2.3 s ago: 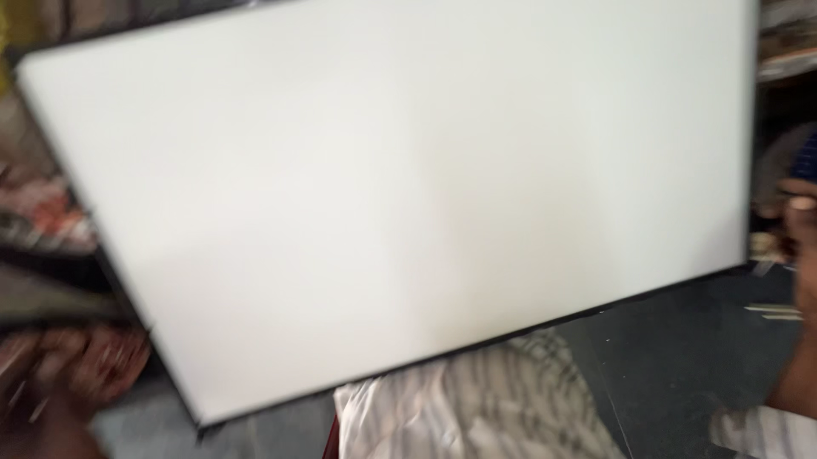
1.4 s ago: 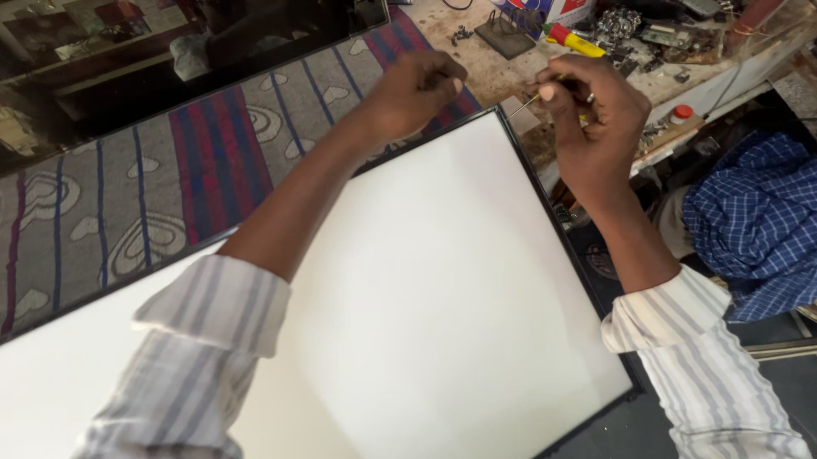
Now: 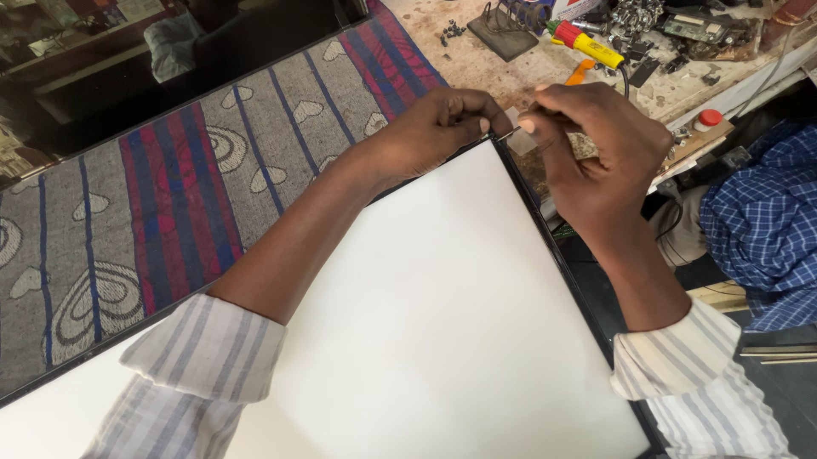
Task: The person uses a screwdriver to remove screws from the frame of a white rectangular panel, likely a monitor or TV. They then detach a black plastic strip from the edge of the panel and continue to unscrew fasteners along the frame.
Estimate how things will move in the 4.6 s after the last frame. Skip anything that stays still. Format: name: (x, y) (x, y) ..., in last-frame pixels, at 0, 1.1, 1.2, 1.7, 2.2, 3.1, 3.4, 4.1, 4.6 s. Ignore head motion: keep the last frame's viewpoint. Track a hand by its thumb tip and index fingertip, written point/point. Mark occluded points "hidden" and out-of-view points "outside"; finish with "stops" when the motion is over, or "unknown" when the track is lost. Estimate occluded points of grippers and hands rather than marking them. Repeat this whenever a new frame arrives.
small yellow-handled screwdriver: (534, 117) (532, 116) (530, 118) (550, 102) (537, 116) (539, 111) (545, 106) (544, 99) (556, 117)
left hand: (492, 125)/(510, 123) (486, 129)/(504, 130) (484, 130)/(503, 125) (495, 114)/(507, 120) (476, 132)/(491, 132) (498, 66)/(497, 62) (469, 74)/(464, 84) (496, 121)/(498, 124) (495, 130)/(483, 135)
right hand: (525, 112)/(538, 97) (529, 99)/(535, 74) (527, 97)/(527, 73) (534, 98)/(544, 65) (525, 118)/(538, 92) (535, 118)/(539, 77) (538, 105)/(548, 69) (529, 104)/(541, 61) (557, 118)/(566, 87)

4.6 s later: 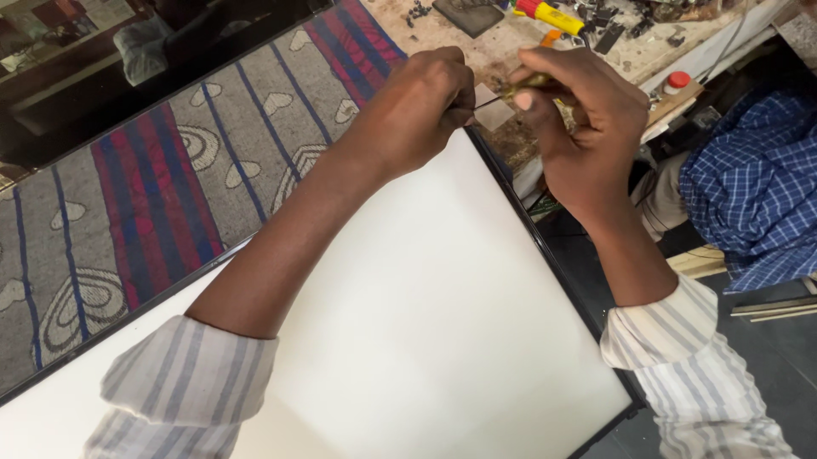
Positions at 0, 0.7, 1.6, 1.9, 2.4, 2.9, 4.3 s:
small yellow-handled screwdriver: (518, 88) (592, 189) (556, 213) (556, 206) (547, 212) (549, 212) (566, 205)
left hand: (467, 108)/(456, 114) (455, 97)/(444, 100) (530, 177)/(518, 159) (540, 179)/(536, 163) (532, 178)/(516, 166) (539, 173)/(518, 162) (494, 210)/(506, 211)
right hand: (519, 89)/(525, 56) (604, 190)/(605, 174) (543, 214)/(563, 183) (559, 192)/(569, 172) (534, 211)/(554, 174) (531, 211)/(556, 177) (561, 202)/(579, 172)

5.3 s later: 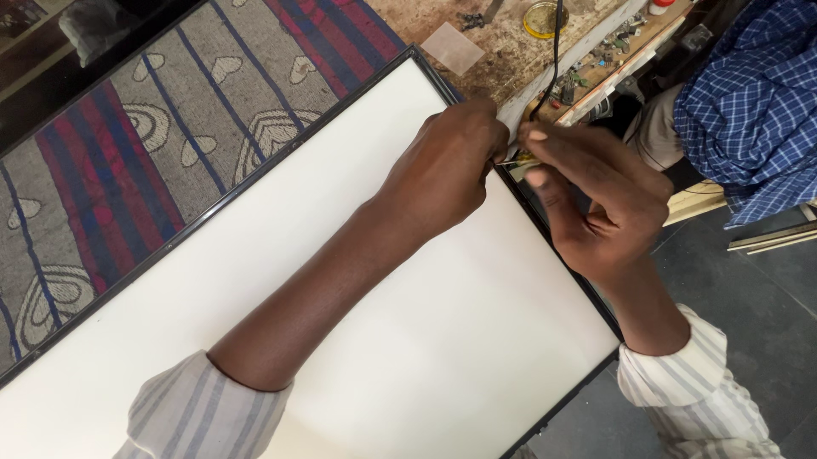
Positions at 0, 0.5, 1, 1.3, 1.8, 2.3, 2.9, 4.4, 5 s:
small yellow-handled screwdriver: (530, 161) (562, 145) (560, 144) (533, 149) (559, 152) (542, 149) (531, 138) (620, 272) (603, 260)
left hand: (473, 162)/(490, 164) (475, 154)/(492, 157) (477, 160)/(486, 164) (473, 153)/(483, 165) (472, 159)/(487, 158) (474, 157)/(488, 158) (483, 151)/(488, 157) (482, 164)/(487, 144) (558, 173)/(547, 182)
right hand: (532, 164)/(538, 139) (585, 139)/(599, 113) (578, 133)/(585, 118) (547, 137)/(551, 121) (573, 153)/(590, 127) (539, 146)/(559, 122) (516, 142)/(528, 99) (623, 271)/(646, 256) (600, 262)/(624, 244)

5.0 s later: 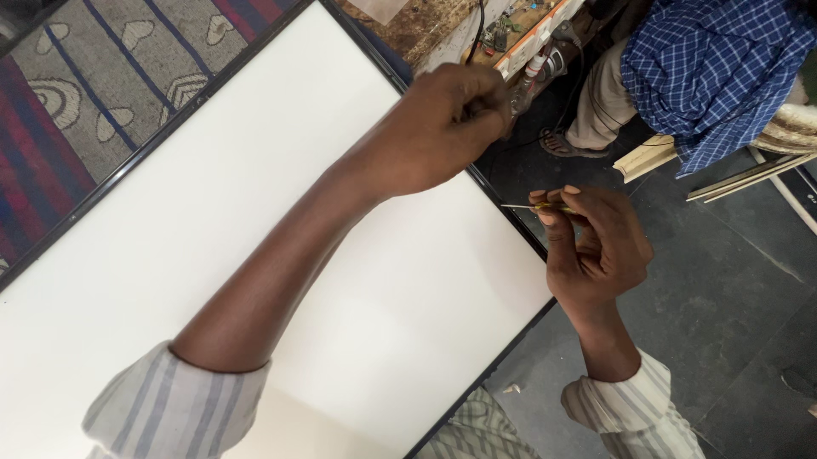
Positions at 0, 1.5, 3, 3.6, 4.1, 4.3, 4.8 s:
left hand: (494, 121)/(485, 132) (485, 179)/(497, 181) (490, 191)/(495, 194) (488, 190)/(489, 187) (492, 184)/(496, 187) (490, 183)/(488, 186) (490, 184)/(495, 182)
right hand: (544, 209)/(564, 189) (541, 197)/(557, 176) (557, 205)/(567, 181) (541, 212)/(557, 202) (549, 200)/(553, 187) (554, 200)/(548, 187) (541, 196)/(539, 175)

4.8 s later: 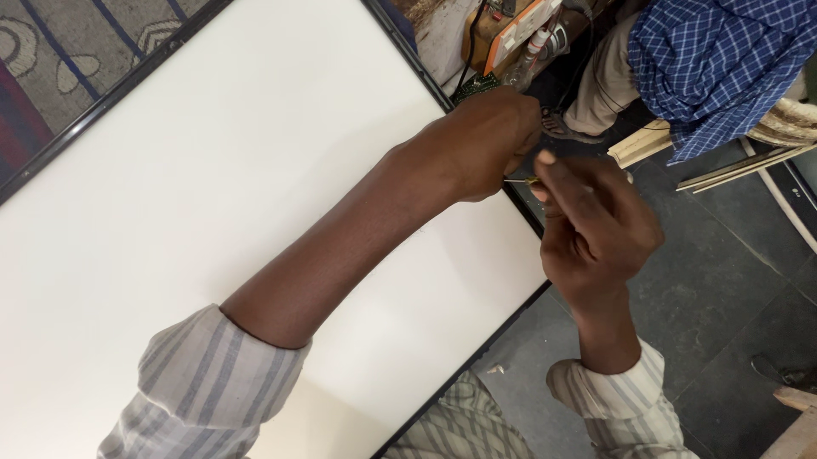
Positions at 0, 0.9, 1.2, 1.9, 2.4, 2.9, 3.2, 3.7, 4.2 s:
small yellow-handled screwdriver: (537, 182) (545, 179) (562, 198) (620, 275) (595, 273) (602, 256) (562, 200) (553, 175) (535, 168)
left hand: (487, 162)/(493, 160) (499, 162)/(510, 160) (497, 202)/(510, 192) (461, 186)/(470, 177) (455, 179)/(461, 174) (461, 180)/(478, 159) (452, 169)/(485, 159) (456, 172)/(483, 175) (468, 176)/(487, 171)
right hand: (542, 175)/(543, 152) (547, 181)/(556, 154) (565, 202)/(586, 181) (629, 277)/(648, 258) (598, 272)/(615, 257) (621, 252)/(630, 234) (579, 200)/(592, 176) (569, 164)/(576, 146) (549, 156)/(545, 149)

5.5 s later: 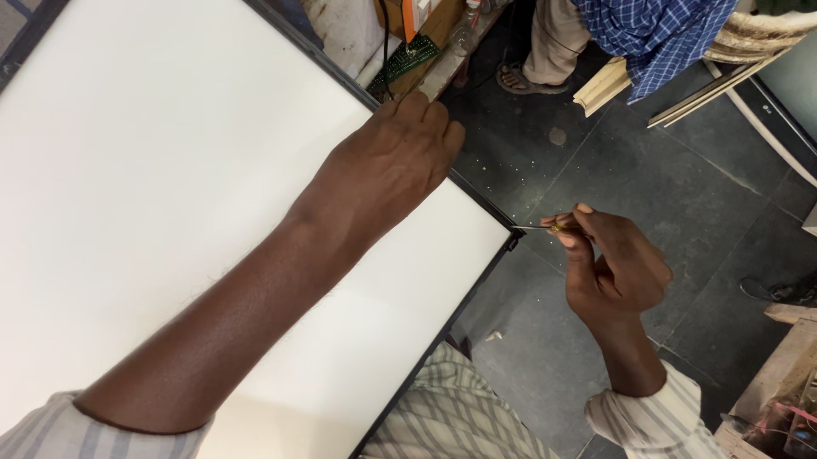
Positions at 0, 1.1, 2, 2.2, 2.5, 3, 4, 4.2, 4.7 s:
small yellow-handled screwdriver: (559, 228) (556, 239) (552, 237) (554, 237) (558, 237) (557, 240) (577, 243) (571, 240) (562, 235)
left hand: (404, 147)/(413, 144) (415, 146)/(421, 156) (492, 211)/(505, 206) (504, 216)/(492, 223) (497, 221)/(488, 231) (494, 224)/(480, 222) (499, 233)/(494, 235) (505, 194)/(510, 190) outside
right hand: (565, 228)/(579, 208) (542, 240)/(567, 206) (554, 236)/(568, 222) (554, 246)/(565, 224) (562, 241)/(571, 223) (557, 251)/(573, 235) (589, 231)/(588, 220) (585, 226)/(576, 215) (574, 216)/(568, 203)

